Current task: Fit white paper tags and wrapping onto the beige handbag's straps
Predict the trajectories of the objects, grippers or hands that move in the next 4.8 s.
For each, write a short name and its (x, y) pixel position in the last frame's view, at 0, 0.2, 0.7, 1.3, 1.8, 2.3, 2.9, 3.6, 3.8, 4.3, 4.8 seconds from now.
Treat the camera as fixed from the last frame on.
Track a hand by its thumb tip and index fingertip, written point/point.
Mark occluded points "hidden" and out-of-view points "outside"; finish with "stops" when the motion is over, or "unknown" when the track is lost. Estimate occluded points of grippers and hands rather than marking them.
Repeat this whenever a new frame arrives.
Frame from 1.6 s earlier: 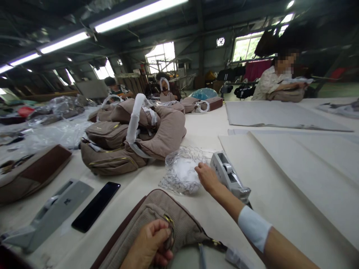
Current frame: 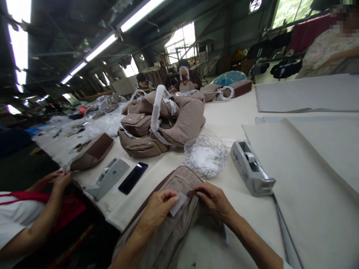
small white wrapping paper: (178, 204) (180, 205) (182, 201) (183, 203) (181, 203) (181, 203) (184, 202) (190, 190) (188, 186) (185, 184) (183, 187)
left hand: (181, 196)/(181, 199) (184, 199)/(182, 202) (186, 195)/(186, 197) (187, 198)/(185, 200) (186, 197)/(183, 200) (186, 196)/(183, 199) (189, 196)/(186, 199) (196, 187)/(192, 192) (190, 185)/(190, 191) (186, 186)/(185, 187) (186, 187)/(189, 187)
right hand: (198, 192)/(192, 192) (197, 193)/(192, 193) (199, 193)/(194, 192) (199, 193)/(194, 192) (199, 193)/(193, 193) (198, 194)/(193, 193) (198, 196)/(193, 194) (195, 190)/(198, 192) (193, 187)/(189, 179) (190, 184)/(191, 187) (193, 191)/(188, 190)

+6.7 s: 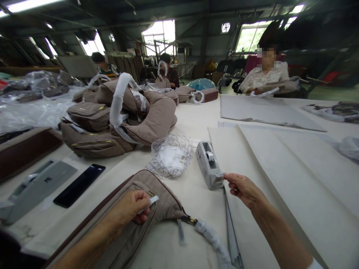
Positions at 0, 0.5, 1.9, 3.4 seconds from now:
beige handbag with wrapped strap: (122, 220) (122, 222) (114, 239) (77, 258)
small white wrapping paper: (153, 200) (152, 200) (144, 210) (135, 222)
piece of clear tape: (220, 176) (220, 182) (149, 207) hidden
left hand: (154, 199)/(148, 205) (153, 200)/(148, 206) (151, 204)/(144, 210) (140, 214)/(138, 213)
right hand: (223, 174)/(225, 178) (220, 184)/(225, 190) (148, 210)/(149, 219) (137, 207)/(130, 209)

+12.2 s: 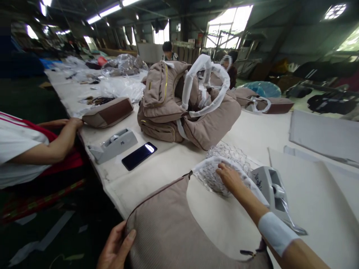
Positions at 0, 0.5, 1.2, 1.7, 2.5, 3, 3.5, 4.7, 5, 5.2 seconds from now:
beige handbag with wrapped strap: (165, 232) (168, 224) (169, 224) outside outside outside outside outside outside outside
small white wrapping paper: hidden hidden (261, 174) (291, 255) (244, 249) (221, 229) (199, 226) (209, 231) (211, 239) (209, 234)
left hand: (133, 226)/(132, 218) (147, 182)/(145, 179) outside (148, 208)/(161, 202) (234, 199)/(233, 202) (213, 225)/(214, 226) (195, 226)/(197, 222) (214, 229)/(208, 226) (224, 232)/(215, 229) (222, 229)/(214, 225)
right hand: (220, 171)/(217, 173) (223, 173)/(221, 172) (265, 173)/(260, 174) (303, 246)/(286, 240) (255, 243)/(246, 246) (252, 218)/(250, 213) (222, 209)/(222, 197) (216, 208)/(214, 198) (234, 227)/(231, 216) (246, 239)/(242, 241)

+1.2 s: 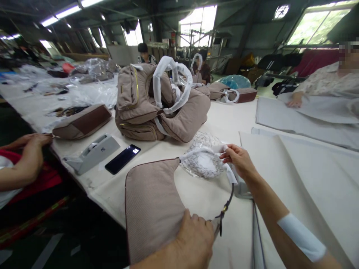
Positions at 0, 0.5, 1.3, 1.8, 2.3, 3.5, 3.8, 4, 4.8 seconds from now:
beige handbag with wrapped strap: (154, 209) (153, 243) (189, 239) (186, 234) (170, 237) (168, 239) (172, 245) (173, 242) (183, 221)
small white wrapping paper: (223, 152) (242, 202) (209, 207) (191, 198) (173, 200) (179, 199) (180, 204) (177, 200) (192, 181)
left hand: (207, 244)/(208, 231) (119, 186)/(132, 183) (194, 171)/(198, 174) (185, 196)/(186, 197) (169, 200)/(172, 198) (181, 196)/(180, 197) (187, 195)/(184, 197) (186, 193)/(182, 194) (197, 179)/(203, 178)
right hand: (225, 149)/(223, 151) (247, 193)/(239, 194) (214, 200)/(211, 205) (210, 182)/(212, 181) (185, 179)/(190, 173) (183, 181)/(184, 175) (196, 191)/(197, 186) (203, 196)/(204, 200) (204, 183)/(196, 171)

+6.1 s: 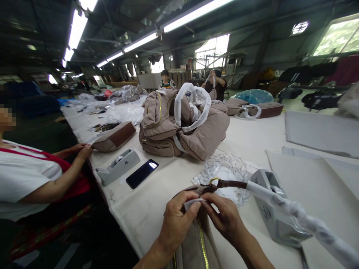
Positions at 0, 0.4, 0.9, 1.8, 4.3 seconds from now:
beige handbag with wrapped strap: (194, 241) (192, 238) (194, 236) (200, 233) (192, 247)
left hand: (198, 204)/(200, 199) (192, 204)/(196, 205) (191, 202)/(192, 201) (193, 206)/(196, 207) (195, 208)/(192, 213)
right hand: (203, 205)/(200, 203) (201, 207)/(194, 198) (199, 201)/(198, 206) (205, 200)/(199, 196) (296, 244)/outside

